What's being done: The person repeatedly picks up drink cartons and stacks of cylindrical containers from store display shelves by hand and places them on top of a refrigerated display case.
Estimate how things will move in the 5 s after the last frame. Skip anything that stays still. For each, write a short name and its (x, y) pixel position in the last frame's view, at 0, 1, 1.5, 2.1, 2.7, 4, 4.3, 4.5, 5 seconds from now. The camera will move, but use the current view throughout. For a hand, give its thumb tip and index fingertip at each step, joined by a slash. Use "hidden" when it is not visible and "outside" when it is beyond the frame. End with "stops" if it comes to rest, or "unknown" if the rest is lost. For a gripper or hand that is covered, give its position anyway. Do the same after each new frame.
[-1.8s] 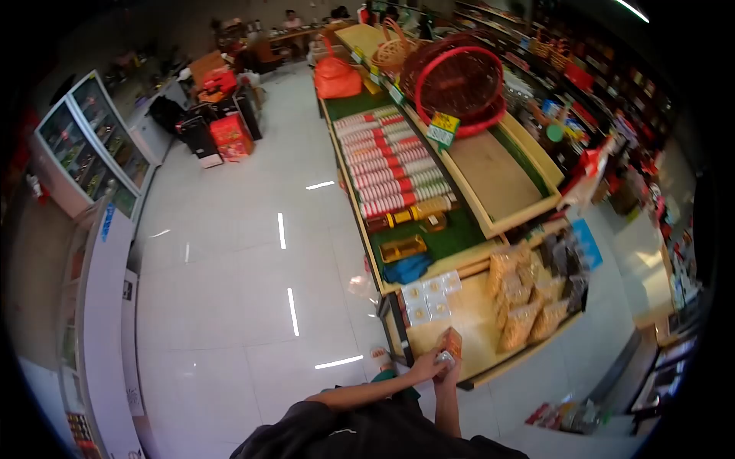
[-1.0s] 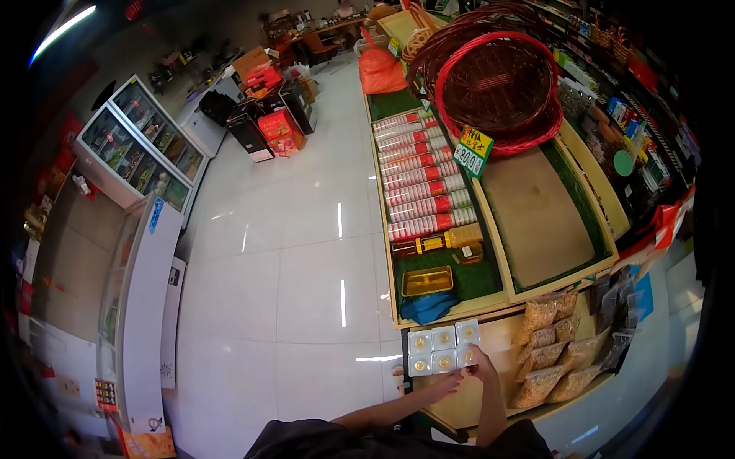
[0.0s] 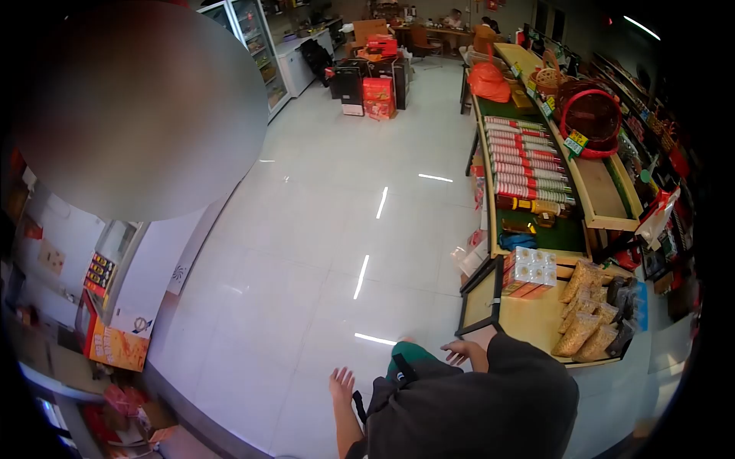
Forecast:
red and blue drink carton: (94, 286) (94, 286) (94, 286) (94, 286) (94, 286) (108, 300) (134, 321) (158, 340) (203, 387)
left hand: (333, 374)/(337, 369) (279, 430)/(286, 431) (183, 405)/(188, 406) (127, 364)/(132, 365) (93, 301)/(97, 297) (101, 297)/(110, 300) (129, 319)/(134, 329) (159, 336)/(159, 351) (204, 386)/(205, 390)
right hand: (445, 341)/(448, 347) (73, 389)/(71, 392) (66, 357)/(62, 363) (119, 322)/(122, 319) (79, 285)/(78, 275) (96, 304)/(105, 301) (120, 322)/(131, 330) (135, 346)/(147, 356) (176, 387)/(182, 383)

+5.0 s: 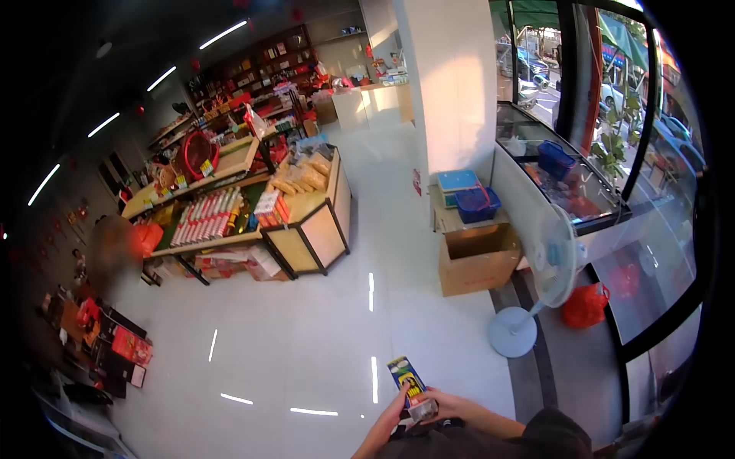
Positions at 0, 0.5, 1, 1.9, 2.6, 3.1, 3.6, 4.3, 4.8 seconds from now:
red and blue drink carton: (411, 388) (349, 307) (318, 233) (268, 188) (262, 198) (280, 226) stops
left hand: (407, 385)/(420, 392) (342, 314)/(356, 319) (329, 259)/(339, 262) (286, 197)/(292, 200) (275, 210)/(281, 212) (329, 309)/(333, 315) (440, 284)/(442, 283) (464, 371)/(463, 368) outside
right hand: (420, 397)/(416, 401) (351, 312)/(350, 322) (317, 235)/(312, 234) (284, 193)/(287, 200) (276, 206)/(283, 216) (283, 252)/(287, 253) (304, 339)/(304, 339) outside outside

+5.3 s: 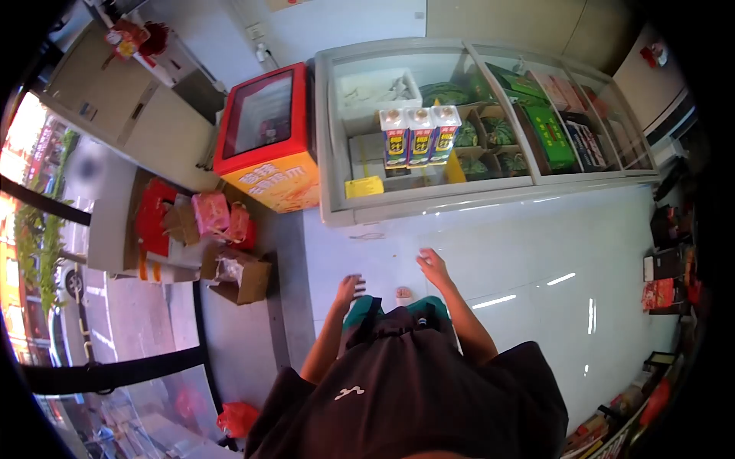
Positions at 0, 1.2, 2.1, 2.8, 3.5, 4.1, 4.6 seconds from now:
red and blue drink carton: (395, 139) (377, 190) outside outside outside outside outside
left hand: (357, 278)/(360, 277) (379, 184)/(397, 195) outside outside outside outside outside
right hand: (417, 260)/(421, 253) (379, 220)/(399, 198) outside outside outside outside unknown

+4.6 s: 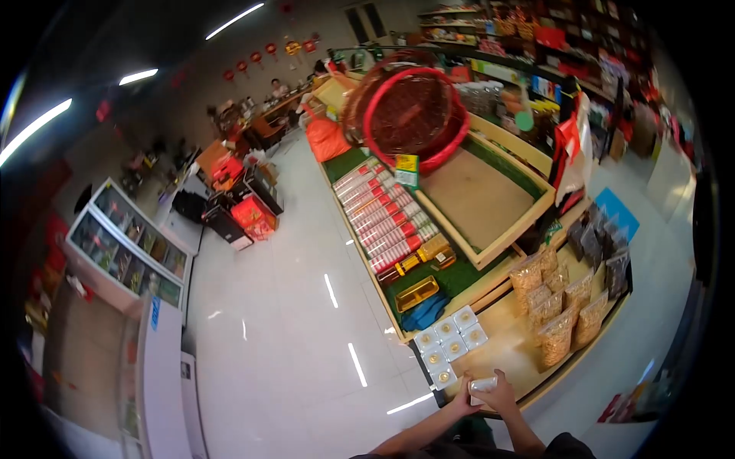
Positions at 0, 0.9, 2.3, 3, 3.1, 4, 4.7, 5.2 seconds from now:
red and blue drink carton: (483, 389) (462, 367) hidden hidden hidden hidden hidden hidden
left hand: (473, 378)/(487, 381) (462, 391)/(468, 387) outside outside outside outside outside outside
right hand: (475, 394)/(499, 373) (457, 372)/(467, 353) (232, 420)/(232, 415) (209, 447)/(212, 447) (208, 444)/(211, 446) outside outside outside

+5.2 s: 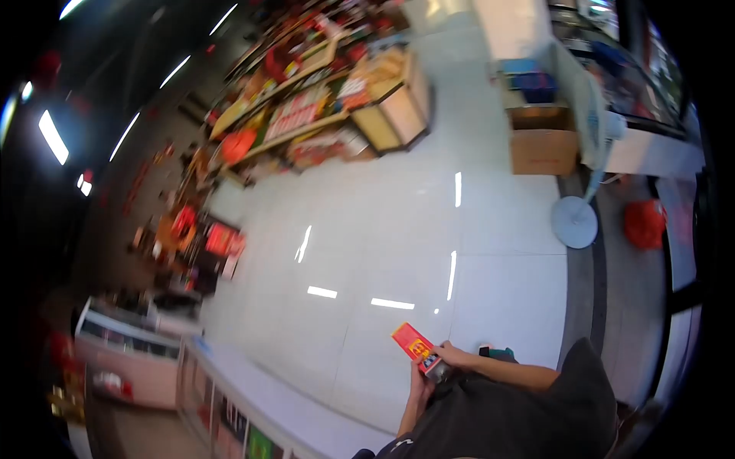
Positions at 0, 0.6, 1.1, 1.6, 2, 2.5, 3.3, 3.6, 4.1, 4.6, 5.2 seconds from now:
red and blue drink carton: (420, 351) (447, 226) (435, 148) (425, 94) (415, 70) (379, 63) (362, 80) stops
left hand: (419, 359)/(431, 353) (444, 224)/(456, 224) (435, 144)/(444, 148) (424, 89)/(433, 90) (412, 66)/(420, 67) (384, 63)/(386, 62) (370, 78)/(369, 83) (374, 93)/(371, 97) (405, 159)/(405, 168) (438, 150)/(437, 148) (429, 299)/(431, 302)
right hand: (430, 351)/(440, 352) (450, 212)/(460, 219) (440, 137)/(448, 147) (429, 85)/(437, 88) (418, 65)/(423, 65) (381, 59)/(383, 57) (365, 79)/(361, 78) (367, 81)/(369, 83) (362, 113)/(369, 114) (334, 204)/(336, 200) (371, 300)/(370, 309)

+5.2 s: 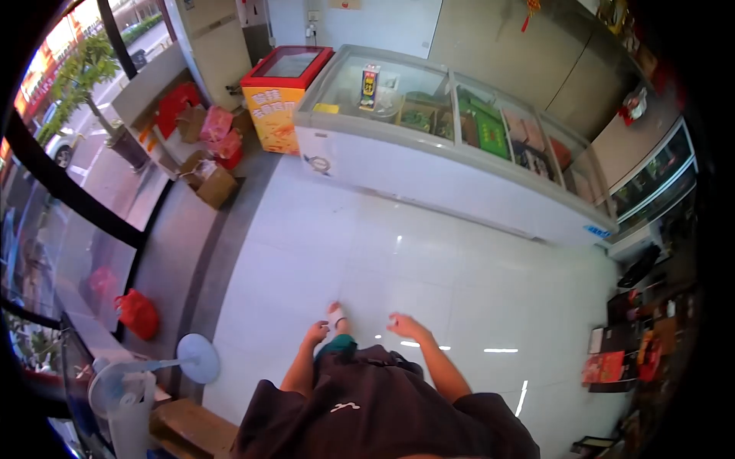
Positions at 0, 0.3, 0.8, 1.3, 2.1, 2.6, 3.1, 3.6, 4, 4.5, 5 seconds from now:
red and blue drink carton: (369, 87) (369, 87) (369, 87) (341, 94) (355, 235) (423, 352) (465, 439) outside outside outside outside
left hand: (327, 327)/(328, 325) (326, 252)/(327, 252) (360, 127)/(360, 128) (344, 90)/(354, 85) (361, 251)/(345, 239) (437, 361)/(413, 362) (479, 439)/(462, 445) outside outside outside outside
right hand: (387, 329)/(391, 319) (436, 294)/(445, 294) (373, 93)/(384, 81) (341, 83)/(335, 71) (376, 210)/(349, 203) (445, 342)/(426, 365) (478, 444)/outside outside outside outside unknown

